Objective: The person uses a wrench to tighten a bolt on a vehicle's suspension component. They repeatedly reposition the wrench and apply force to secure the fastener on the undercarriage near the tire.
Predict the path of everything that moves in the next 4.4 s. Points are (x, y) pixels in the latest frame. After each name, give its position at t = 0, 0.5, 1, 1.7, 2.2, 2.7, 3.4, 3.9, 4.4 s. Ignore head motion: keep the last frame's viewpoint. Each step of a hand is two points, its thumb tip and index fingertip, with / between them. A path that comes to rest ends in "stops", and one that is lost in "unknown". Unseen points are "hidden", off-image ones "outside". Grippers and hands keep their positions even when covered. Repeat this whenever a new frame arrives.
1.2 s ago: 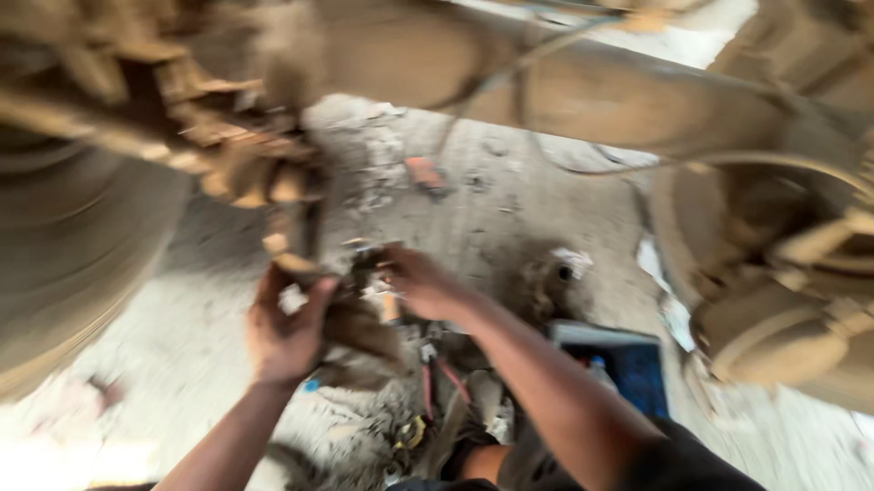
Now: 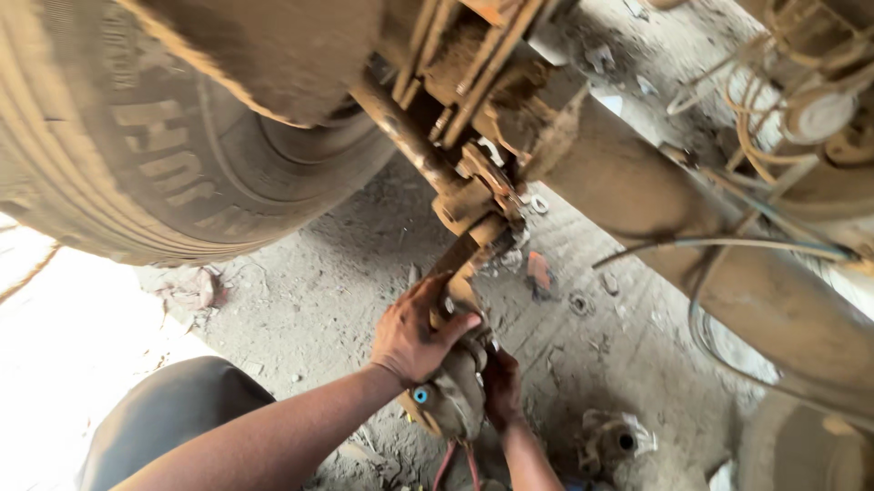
open-ended steel wrench: hidden (514, 379) (511, 368) (511, 360) (531, 403) (518, 344) (542, 400) (473, 436) (477, 455)
left hand: (477, 317)/(444, 269) (477, 316)/(445, 270) (478, 319)/(446, 273) (476, 318)/(444, 273) (468, 324)/(443, 289) (460, 325)/(441, 284) (447, 322)/(437, 293) stops
right hand: (484, 355)/(473, 340) (511, 332)/(497, 343) (493, 328)/(495, 342) (482, 329)/(479, 330) (507, 348)/(494, 351) (464, 348)/(460, 328) (490, 359)/(488, 365) (449, 430)/(452, 417) outside

